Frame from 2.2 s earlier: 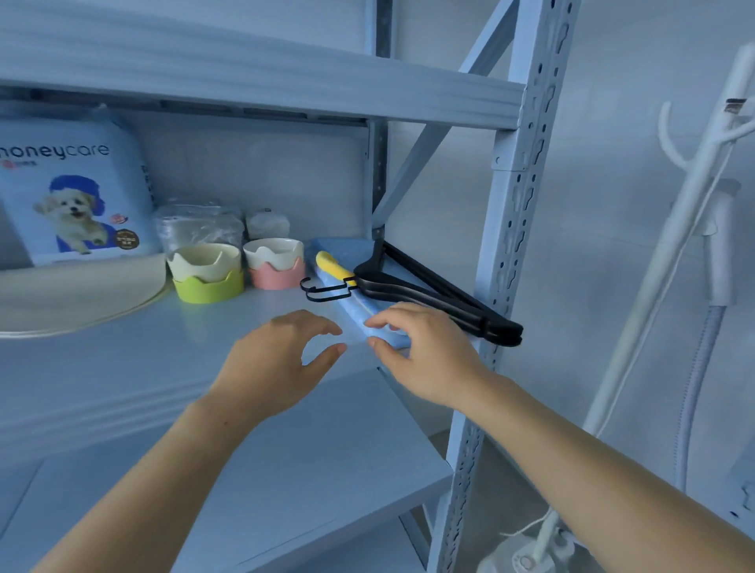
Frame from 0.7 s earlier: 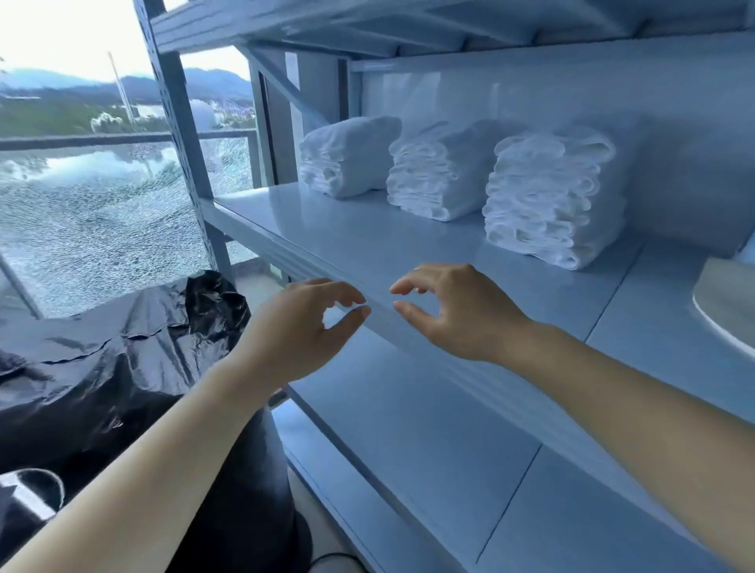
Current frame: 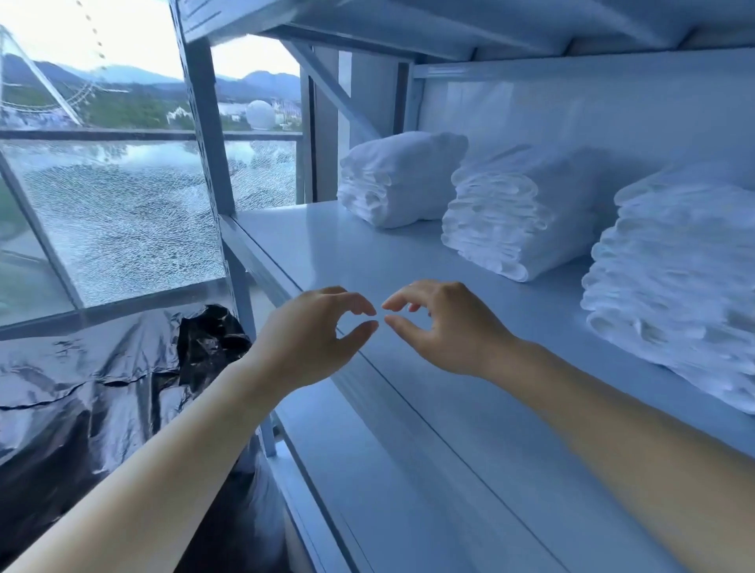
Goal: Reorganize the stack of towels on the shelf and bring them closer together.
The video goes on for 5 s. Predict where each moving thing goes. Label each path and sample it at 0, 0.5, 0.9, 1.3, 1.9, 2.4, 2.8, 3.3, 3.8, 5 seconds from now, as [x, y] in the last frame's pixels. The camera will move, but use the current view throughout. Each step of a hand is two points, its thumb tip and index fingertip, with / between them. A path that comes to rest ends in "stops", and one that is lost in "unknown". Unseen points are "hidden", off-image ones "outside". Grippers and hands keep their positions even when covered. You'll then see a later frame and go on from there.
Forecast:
medium stack of white towels: [521, 213] [521, 213] [521, 213] [521, 213] [521, 213] [521, 213] [521, 213] [521, 213] [513, 209] [464, 192]
left hand: [377, 319]/[377, 311] [350, 240]/[355, 236] [372, 212]/[377, 200] [374, 231]/[370, 197] [359, 197]/[387, 176] [368, 215]/[400, 180] [408, 216]/[420, 170] [438, 247]/[477, 219] [439, 226]/[482, 210] [423, 214]/[461, 202]
right hand: [386, 315]/[383, 308] [375, 243]/[374, 240] [388, 216]/[398, 203] [381, 221]/[411, 182] [389, 222]/[398, 173] [403, 217]/[419, 178] [413, 217]/[419, 188] [498, 270]/[497, 231] [506, 267]/[501, 224] [456, 237]/[464, 197]

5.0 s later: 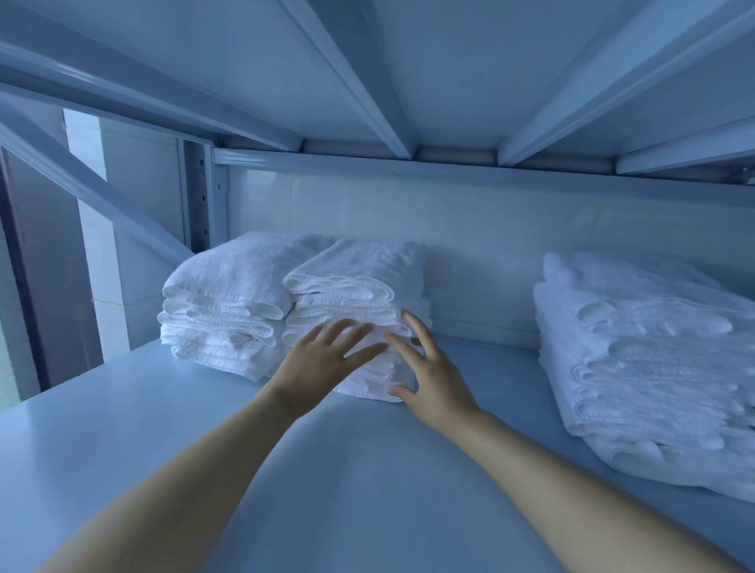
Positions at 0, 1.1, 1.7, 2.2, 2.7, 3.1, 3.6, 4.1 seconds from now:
left hand: [322, 361]/[381, 337] [423, 386]/[437, 339] [642, 448]/[657, 385] [670, 465]/[689, 395] [691, 451]/[678, 397] [659, 457]/[685, 396] [644, 442]/[674, 391] [629, 432]/[633, 402]
right hand: [390, 386]/[386, 329] [458, 398]/[460, 341] [688, 450]/[691, 386] outside [749, 468]/outside [718, 466]/[743, 378] [726, 468]/[728, 392] [738, 470]/[724, 408]

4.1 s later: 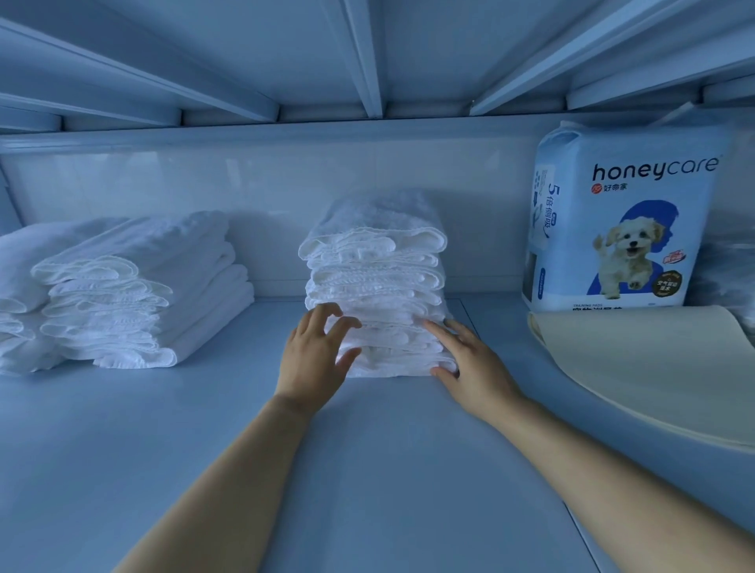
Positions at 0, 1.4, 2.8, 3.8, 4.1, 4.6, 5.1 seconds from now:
tall stack of white towels: [376, 287] [369, 286] [291, 290] [273, 280] [268, 281] [271, 280] [258, 281]
left hand: [355, 351]/[354, 326] [314, 354]/[299, 327] [253, 368]/[236, 329] [259, 367]/[282, 320] [261, 362]/[273, 313] [258, 366]/[277, 321] [253, 360]/[268, 339]
right hand: [434, 363]/[421, 316] [414, 360]/[429, 309] [343, 370]/[347, 297] [319, 357]/[322, 281] [317, 362]/[325, 286] [305, 353]/[331, 282] [302, 360]/[307, 290]

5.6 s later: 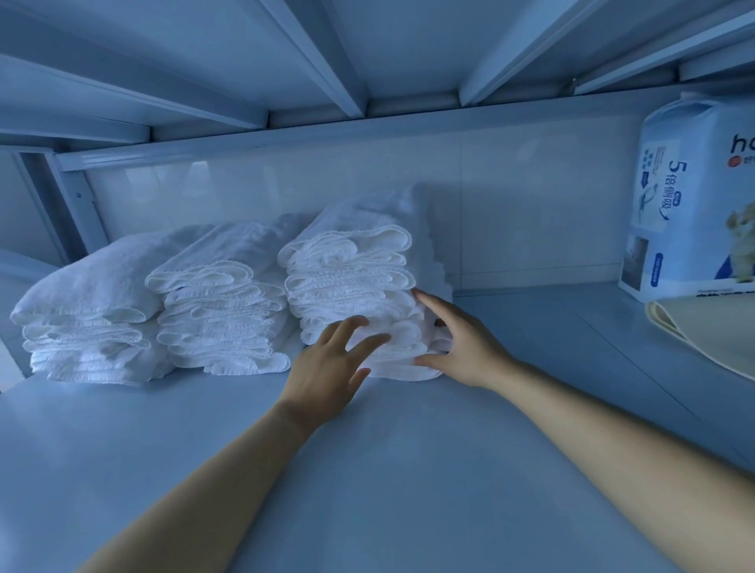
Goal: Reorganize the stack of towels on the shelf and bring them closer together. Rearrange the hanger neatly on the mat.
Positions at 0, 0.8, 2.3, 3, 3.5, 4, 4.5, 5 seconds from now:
tall stack of white towels: [360, 284] [376, 280] [354, 282] [355, 280] [349, 276] [349, 276] [349, 276] hidden
left hand: [368, 380]/[386, 339] [352, 347]/[385, 313] [303, 366]/[348, 320] [361, 373]/[377, 343] [355, 379]/[378, 347] [482, 408]/[477, 369] outside unknown
right hand: [415, 361]/[415, 289] [431, 351]/[435, 285] [397, 356]/[403, 289] [405, 370]/[401, 325] [410, 360]/[400, 325] [558, 416]/[541, 358] unknown

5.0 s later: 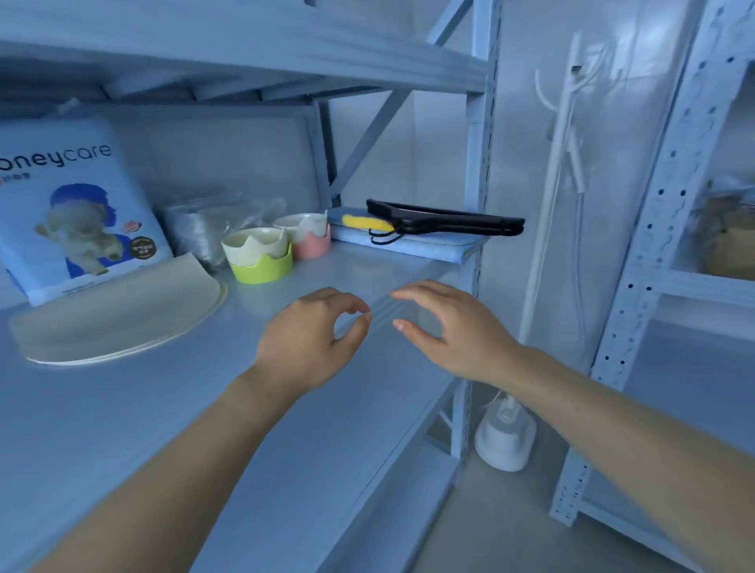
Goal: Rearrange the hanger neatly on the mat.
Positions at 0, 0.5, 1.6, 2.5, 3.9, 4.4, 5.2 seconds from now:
bunch of black hangers: [436, 221] [436, 221] [431, 213] [401, 188] [352, 196] [352, 202] [350, 203]
left hand: [367, 312]/[371, 309] [436, 232]/[436, 232] [458, 229]/[455, 228] [427, 204]/[425, 202] [366, 209]/[369, 210] [357, 210]/[359, 207] [351, 210]/[356, 208]
right hand: [397, 320]/[391, 293] [449, 235]/[443, 226] [476, 231]/[468, 216] [441, 209]/[442, 206] [383, 213]/[391, 212] stops

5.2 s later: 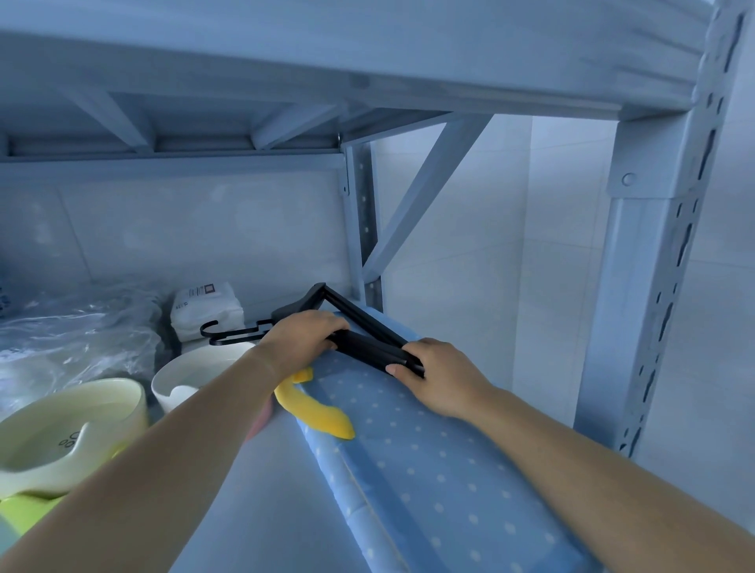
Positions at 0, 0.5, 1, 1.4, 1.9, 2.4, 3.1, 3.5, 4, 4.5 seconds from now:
bunch of black hangers: [336, 327] [340, 331] [361, 340] [367, 344] [362, 329] [349, 327] [357, 328] [358, 324] stops
folded blue polka-dot mat: [419, 449] [419, 449] [419, 449] [416, 450] [401, 420] [389, 409] [401, 413] stops
left hand: [334, 342]/[347, 337] [336, 350]/[350, 318] [412, 424]/[405, 403] [465, 471]/[418, 419] [421, 425]/[391, 385] [398, 407]/[375, 371] [378, 374]/[364, 333] [378, 363]/[382, 320] [379, 351]/[379, 327] [382, 351]/[378, 319]
right hand: [387, 362]/[403, 366] [391, 372]/[400, 358] [409, 389]/[420, 377] [419, 388]/[425, 375] [413, 369]/[418, 363] [397, 363]/[403, 356] [402, 359]/[401, 344] [403, 355]/[399, 342] [395, 361]/[391, 345] [401, 363]/[398, 334]

